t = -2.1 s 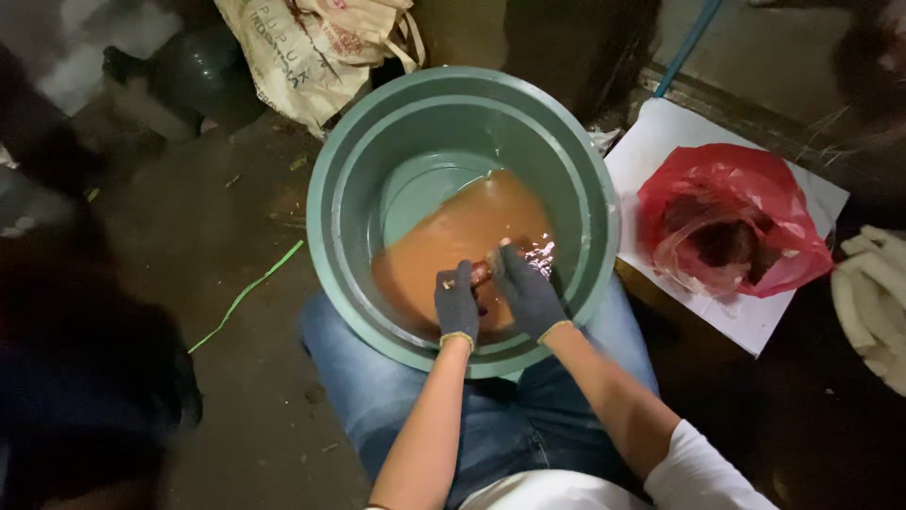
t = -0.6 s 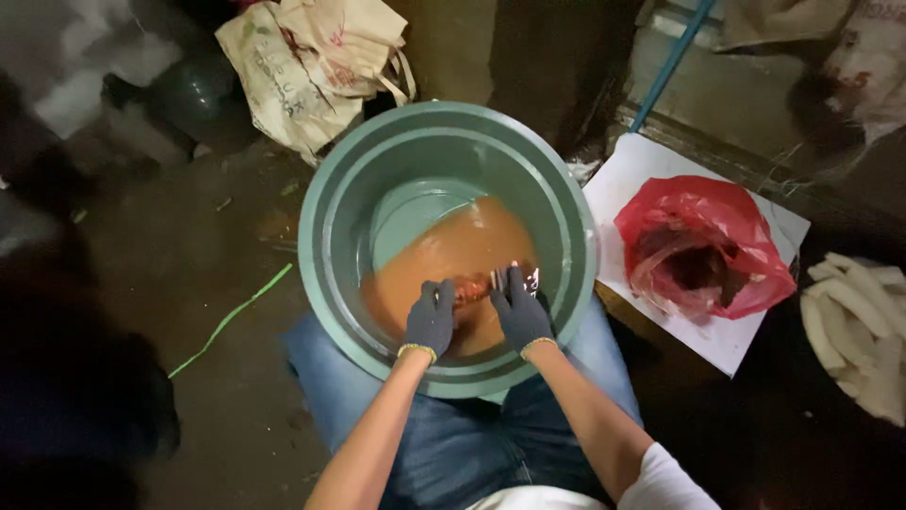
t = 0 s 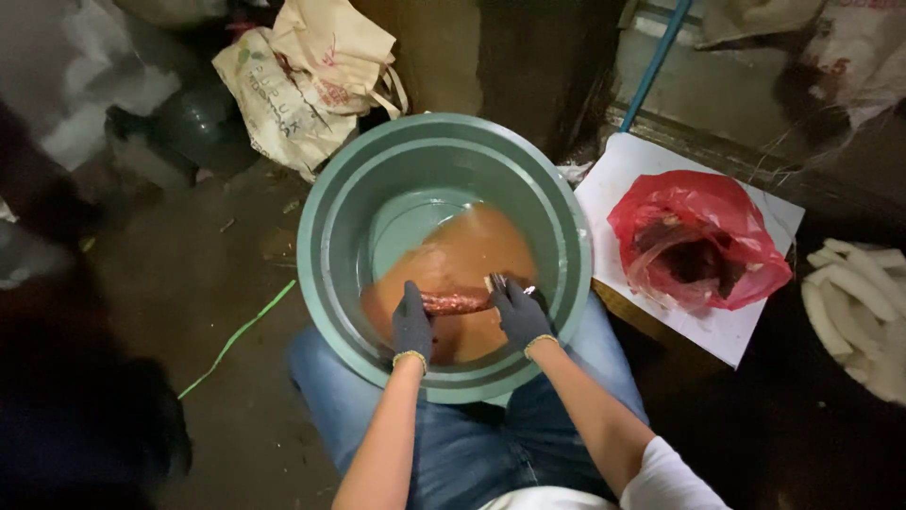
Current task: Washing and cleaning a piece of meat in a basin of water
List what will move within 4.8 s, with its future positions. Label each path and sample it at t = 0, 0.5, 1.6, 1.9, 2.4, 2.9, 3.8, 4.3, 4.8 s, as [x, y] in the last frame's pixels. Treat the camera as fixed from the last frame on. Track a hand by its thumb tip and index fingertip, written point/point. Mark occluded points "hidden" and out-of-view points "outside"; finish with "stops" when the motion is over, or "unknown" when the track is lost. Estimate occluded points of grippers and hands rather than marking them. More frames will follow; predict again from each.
reddish-brown tapered root (cassava): [453, 302] [449, 313] [428, 299] [430, 298] [459, 304] [456, 313] [461, 304] [463, 300] [433, 297]
small wooden scrub brush: [494, 286] [481, 314] [487, 307] [487, 308] [484, 304] [486, 303] [491, 298] [494, 298] [486, 303]
left hand: [413, 281]/[425, 296] [412, 282]/[429, 305] [443, 293]/[435, 299] [449, 293]/[436, 301] [473, 318]/[449, 300] [469, 328]/[450, 313] [457, 300]/[457, 306] [446, 307]/[443, 306] [445, 303]/[426, 293]
right hand: [488, 292]/[499, 284] [487, 345]/[469, 301] [484, 323]/[498, 313] [490, 322]/[497, 317] [489, 316]/[498, 307] [493, 314]/[497, 301] [495, 312]/[504, 300] [496, 313]/[504, 300] [494, 315]/[498, 307]

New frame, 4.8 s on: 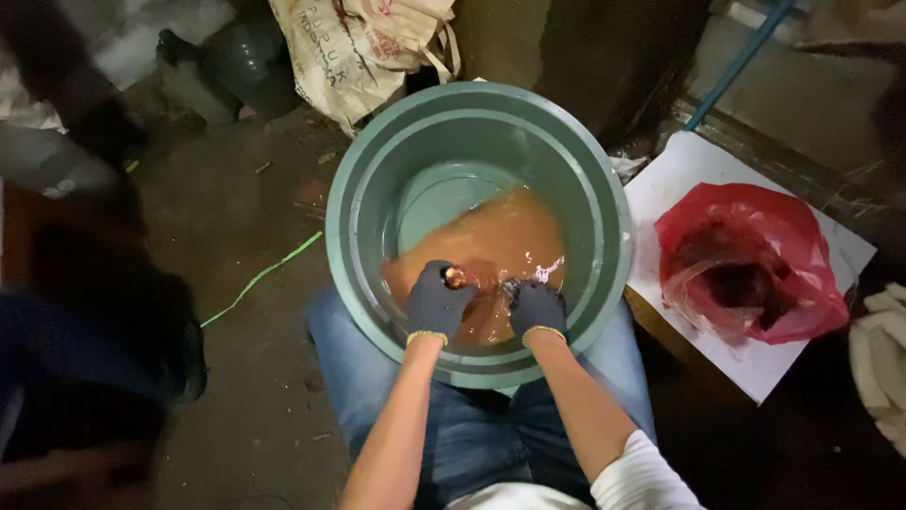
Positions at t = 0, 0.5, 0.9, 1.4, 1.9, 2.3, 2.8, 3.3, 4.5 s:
reddish-brown tapered root (cassava): [459, 278] [460, 286] [473, 285] [479, 288] [478, 295] [473, 299] [471, 293] [477, 293] [482, 293]
small wooden scrub brush: [511, 290] [498, 279] [522, 273] [519, 275] [497, 287] [491, 293] [492, 294] [498, 293] [501, 291]
left hand: [470, 286]/[452, 272] [466, 283]/[440, 275] [471, 287]/[451, 272] [484, 302]/[463, 279] [487, 312]/[474, 283] [485, 311]/[470, 285] [484, 304]/[467, 280] [492, 306]/[474, 277] [486, 303]/[479, 281]
right hand: [517, 304]/[523, 297] [493, 294]/[503, 275] [516, 286]/[526, 278] [514, 288]/[530, 278] [496, 299]/[500, 294] [492, 306]/[494, 290] [491, 304]/[496, 289] [499, 305]/[504, 284] [504, 301]/[509, 281]

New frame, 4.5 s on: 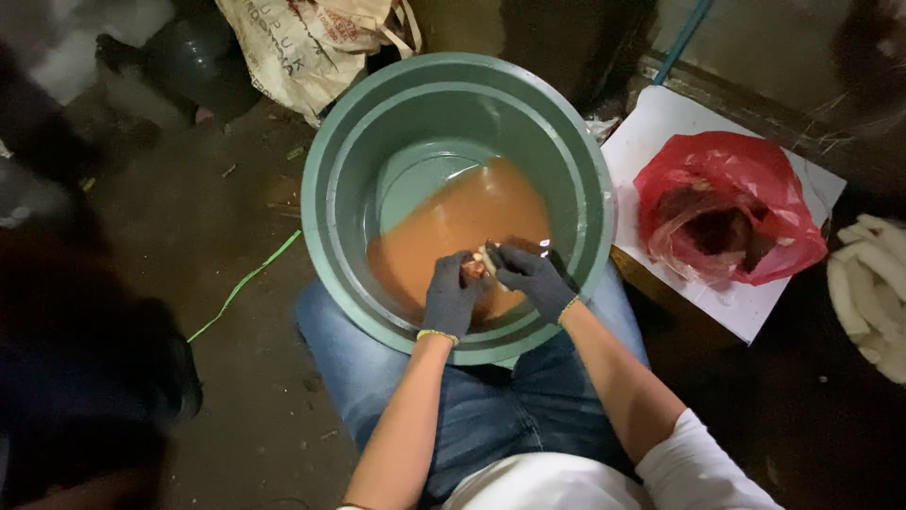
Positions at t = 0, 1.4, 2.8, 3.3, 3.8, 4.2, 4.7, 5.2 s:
reddish-brown tapered root (cassava): [473, 268] [477, 267] [469, 264] [464, 258] [471, 264] [462, 258] [462, 253] [451, 250]
small wooden scrub brush: [491, 264] [494, 263] [483, 262] [502, 257] [493, 259] [495, 260] [502, 258] [507, 250]
left hand: [479, 278]/[469, 256] [485, 281]/[469, 249] [483, 281]/[468, 260] [479, 274]/[462, 244] [480, 283]/[469, 253] [471, 264]/[444, 243] [442, 254]/[431, 246] [431, 250]/[420, 248]
right hand: [496, 273]/[498, 252] [495, 268]/[496, 249] [486, 275]/[488, 261] [500, 259]/[505, 253] [493, 270]/[496, 253] [489, 268]/[498, 262] [507, 258]/[506, 250] [526, 250]/[509, 246]

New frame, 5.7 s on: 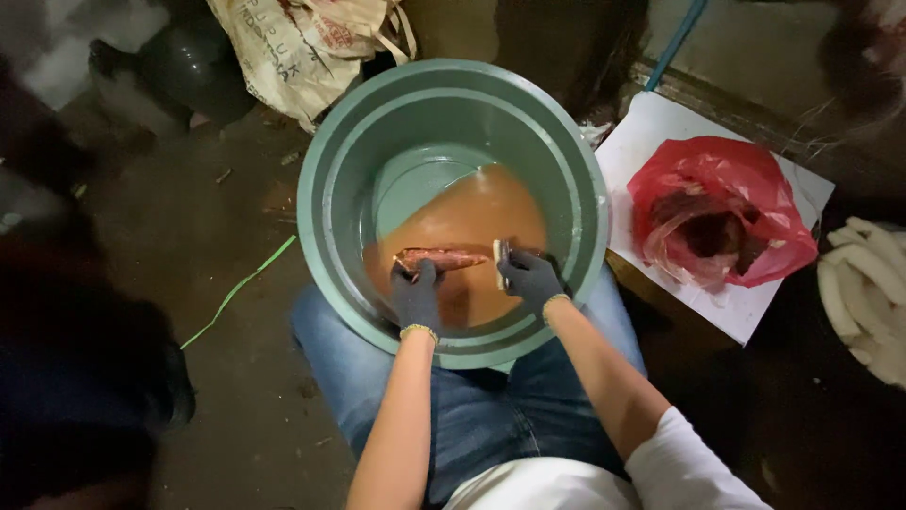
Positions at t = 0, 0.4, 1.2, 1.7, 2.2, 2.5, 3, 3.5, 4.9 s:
reddish-brown tapered root (cassava): [440, 259] [424, 260] [485, 271] hidden hidden hidden hidden [452, 259] [472, 277]
small wooden scrub brush: [501, 264] [487, 280] [511, 255] [512, 253] [509, 254] [511, 253] [508, 257] [502, 266] [489, 266]
left hand: [436, 254]/[412, 257] [431, 257]/[412, 262] [490, 282]/[476, 275] [474, 279]/[473, 285] [467, 283]/[468, 290] [475, 283]/[473, 292] [473, 284]/[471, 293] [464, 273]/[444, 262] [481, 290]/[465, 260]
right hand: [497, 259]/[505, 264] [492, 295]/[491, 279] [508, 267]/[520, 260] [509, 267]/[521, 257] [507, 271]/[519, 261] [507, 270]/[518, 259] [506, 272]/[518, 268] [504, 281]/[511, 270] [490, 271]/[491, 260]

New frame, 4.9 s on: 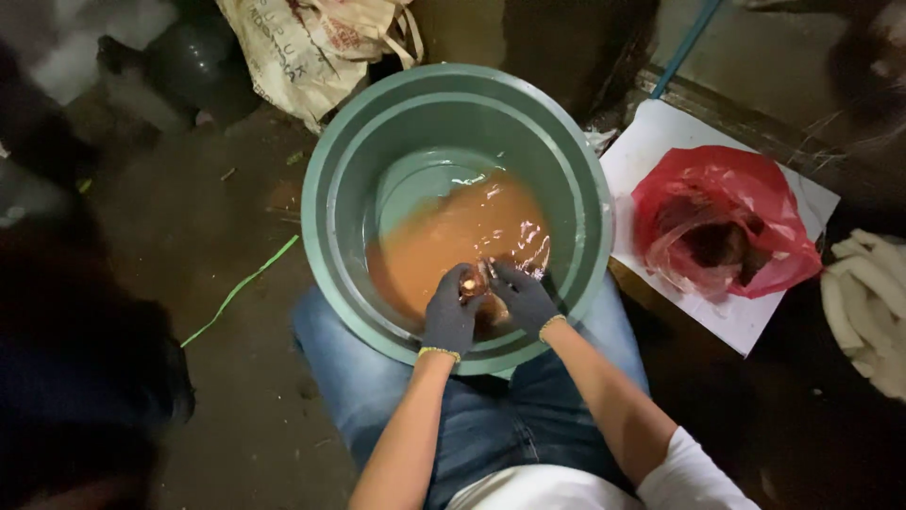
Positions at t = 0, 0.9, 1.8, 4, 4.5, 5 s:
reddish-brown tapered root (cassava): [471, 285] [484, 281] [482, 287] [490, 296] [486, 291] [477, 286]
small wooden scrub brush: [488, 273] [501, 281] [498, 277] [505, 262] [499, 270] [498, 282]
left hand: [480, 298]/[464, 268] [489, 302]/[475, 255] [474, 306]/[469, 271] [494, 312]/[492, 276] [489, 309]/[489, 275] [483, 297]/[479, 266]
right hand: [490, 279]/[490, 267] [510, 265]/[502, 271] [501, 281]/[496, 263] [515, 281]/[510, 253] [506, 300]/[500, 261] [504, 295]/[497, 275]

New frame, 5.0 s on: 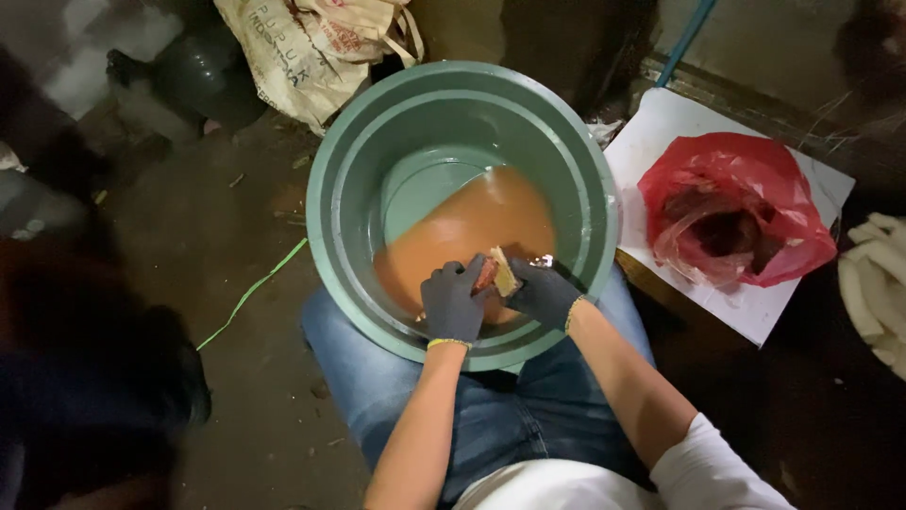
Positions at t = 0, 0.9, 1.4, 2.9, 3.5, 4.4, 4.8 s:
reddish-brown tapered root (cassava): [481, 276] [465, 257] [476, 271] [489, 269] [478, 259] [482, 264] [468, 257]
small wooden scrub brush: [503, 272] [487, 261] [497, 255] [512, 246] [500, 247] [500, 251] [487, 253]
left hand: [488, 287]/[483, 257] [472, 271]/[458, 256] [476, 285]/[468, 258] [493, 284]/[481, 259] [490, 273]/[465, 251] [494, 278]/[477, 251] [483, 271]/[462, 252]
right hand: [509, 285]/[502, 265] [491, 278]/[491, 249] [503, 269]/[499, 243] [513, 255]/[515, 237] [506, 259]/[507, 237] [509, 261]/[505, 238] [497, 266]/[491, 243]

